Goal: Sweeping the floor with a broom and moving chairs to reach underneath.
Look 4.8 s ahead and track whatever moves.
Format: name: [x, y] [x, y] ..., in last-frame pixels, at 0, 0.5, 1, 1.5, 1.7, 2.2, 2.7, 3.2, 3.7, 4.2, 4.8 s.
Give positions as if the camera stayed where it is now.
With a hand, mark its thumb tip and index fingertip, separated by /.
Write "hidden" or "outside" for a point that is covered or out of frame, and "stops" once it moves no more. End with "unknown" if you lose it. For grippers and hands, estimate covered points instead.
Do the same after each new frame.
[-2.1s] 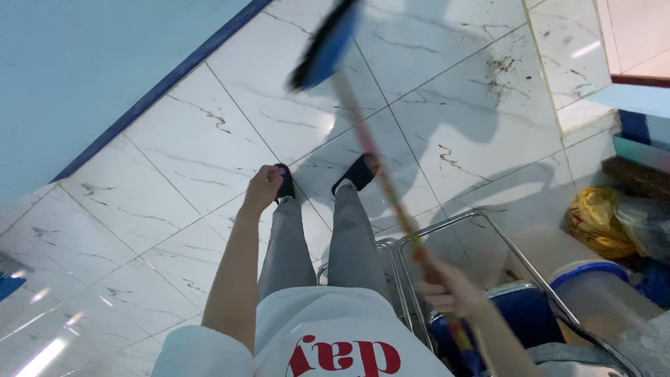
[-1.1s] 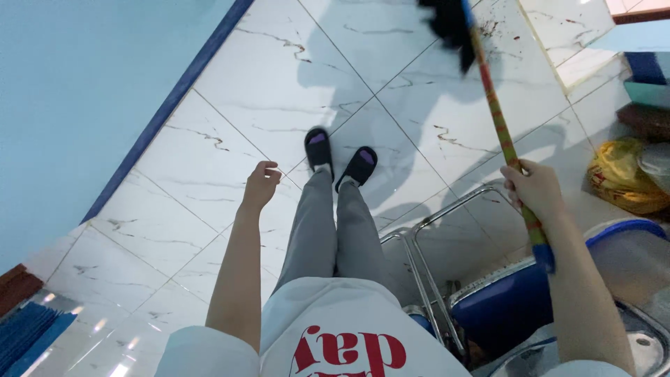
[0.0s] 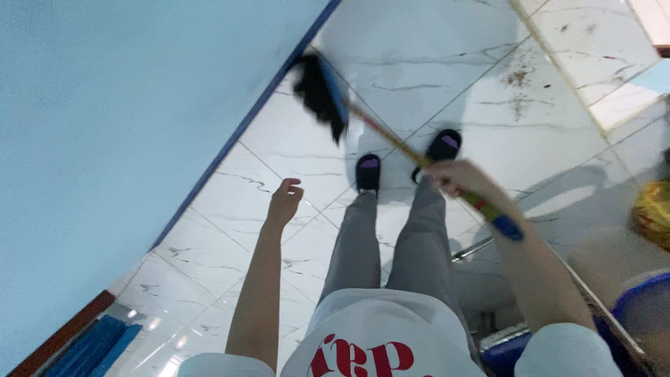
broom with blue head and red-yellow handle: [389, 136] [568, 41] outside [561, 29] [526, 12] [574, 34] [494, 28] [582, 22] [519, 109] [568, 95] [500, 152]
left hand: [301, 188]/[299, 181] [411, 155]/[408, 150] [412, 162]/[404, 156] [426, 163]/[422, 158] [422, 168]/[415, 162] [424, 169]/[419, 163] [420, 166]/[413, 159] [423, 163]/[417, 158] [423, 165]/[417, 158] [416, 155]/[411, 150] [454, 149]/[447, 138]
right hand: [432, 171]/[428, 177] [584, 124]/[562, 117] [560, 43]/[542, 42] [592, 132]/[564, 122] [545, 69]/[521, 70] [568, 107]/[552, 100] [503, 79]/[493, 79] [591, 71]/[587, 74] [565, 204]/[544, 194] [588, 146]/[575, 133] [528, 211]/[515, 188]

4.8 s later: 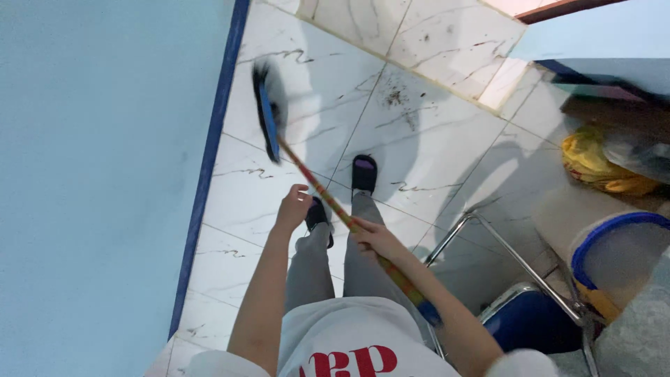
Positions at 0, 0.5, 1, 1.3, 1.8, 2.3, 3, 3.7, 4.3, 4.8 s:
broom with blue head and red-yellow handle: [326, 196] [429, 157] [389, 123] [400, 174] [378, 290] [388, 140] [376, 322] [493, 236] [506, 224] [486, 216]
left hand: [310, 197]/[306, 188] [329, 176]/[325, 168] [278, 138]/[278, 130] [252, 117]/[253, 110] [300, 129]/[303, 123] [288, 131]/[288, 122] [343, 161]/[344, 151] [387, 169]/[388, 161] [373, 158]/[372, 149] [385, 160]/[384, 150]
right hand: [359, 237]/[355, 217] [442, 199]/[445, 176] [376, 183]/[378, 174] [370, 236]/[383, 227] [361, 294]/[355, 312] [357, 157]/[362, 166] [351, 332]/[347, 337] [459, 272]/[455, 265] [468, 241]/[472, 239] [461, 270]/[465, 255]

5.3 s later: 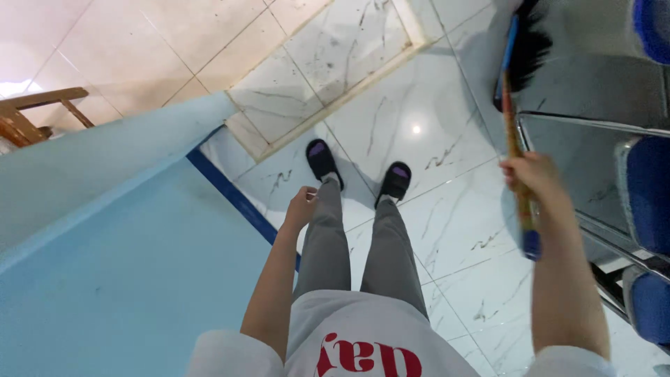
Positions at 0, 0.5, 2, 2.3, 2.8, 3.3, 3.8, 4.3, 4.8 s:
broom with blue head and red-yellow handle: [511, 131] [395, 139] [426, 211] [355, 186] [282, 98] [354, 74] [331, 19] [353, 52] [314, 40]
left hand: [315, 198]/[313, 191] [274, 168]/[273, 161] [245, 164]/[244, 158] [245, 170]/[244, 165] [240, 164]/[239, 159] [243, 153]/[241, 150] [292, 117]/[290, 115] [269, 128]/[266, 125] [284, 131]/[282, 129]
right hand: [502, 164]/[504, 169] [403, 193]/[405, 183] [425, 255]/[430, 256] [353, 202]/[352, 209] [306, 143]/[300, 137] [363, 76]/[356, 84] [346, 39]/[343, 40] [376, 85]/[368, 87] [320, 59]/[322, 60]

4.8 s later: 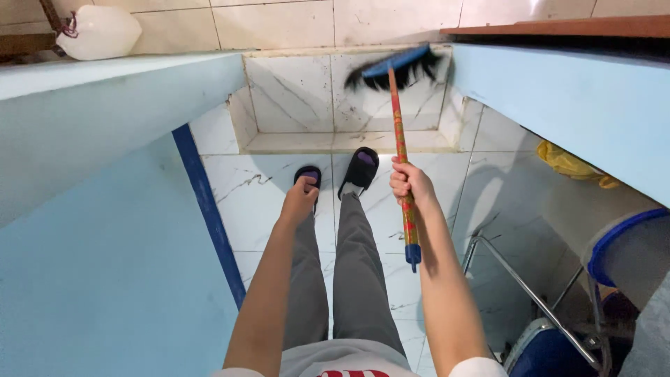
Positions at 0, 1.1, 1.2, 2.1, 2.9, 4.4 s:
broom with blue head and red-yellow handle: [401, 141] [400, 128] [411, 149] [412, 150] [349, 219] [261, 197]
left hand: [315, 186]/[312, 179] [308, 191]/[306, 183] [306, 192]/[303, 184] [299, 190]/[297, 183] [269, 222]/[267, 214] [260, 241]/[258, 234]
right hand: [395, 160]/[398, 164] [401, 175]/[398, 168] [410, 199]/[408, 185] [412, 203]/[411, 191] [373, 273]/[368, 252] [288, 218]/[287, 217]

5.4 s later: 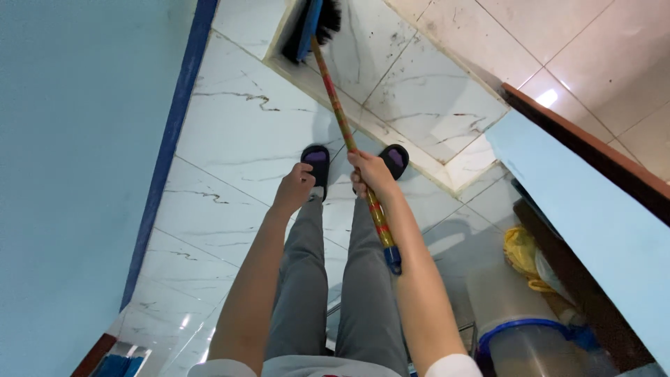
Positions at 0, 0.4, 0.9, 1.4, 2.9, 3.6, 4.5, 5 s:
broom with blue head and red-yellow handle: [343, 124] [386, 150] [341, 123] [403, 195] [347, 136] [431, 180] [478, 188] [464, 177]
left hand: [312, 175]/[309, 168] [312, 179]/[309, 170] [313, 183]/[312, 175] [313, 185]/[311, 176] [315, 190]/[313, 181] [330, 183]/[328, 173] stops
right hand: [349, 153]/[349, 159] [388, 190]/[384, 191] [351, 156]/[344, 156] [406, 227]/[401, 223] [356, 167]/[356, 172] [436, 223]/[440, 198] [471, 218]/[480, 199] [482, 217]/[469, 201]

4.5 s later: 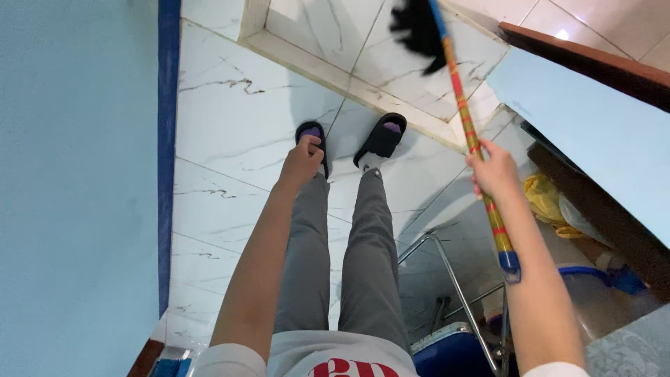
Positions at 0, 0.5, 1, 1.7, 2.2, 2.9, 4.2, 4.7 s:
broom with blue head and red-yellow handle: [469, 128] [447, 113] [479, 179] [531, 172] [493, 170] [373, 225] [363, 171] [314, 71]
left hand: [320, 150]/[318, 141] [317, 152]/[314, 142] [333, 148]/[330, 138] [351, 152]/[348, 141] [348, 147]/[345, 137] [307, 129]/[304, 119] [275, 151]/[272, 142] [289, 144]/[286, 135]
right hand: [466, 161]/[474, 140] [471, 152]/[457, 140] [486, 202]/[481, 188] [536, 214]/[521, 205] [503, 174]/[491, 175] [419, 284]/[411, 286] [385, 221]/[379, 208] [326, 104]/[328, 107]

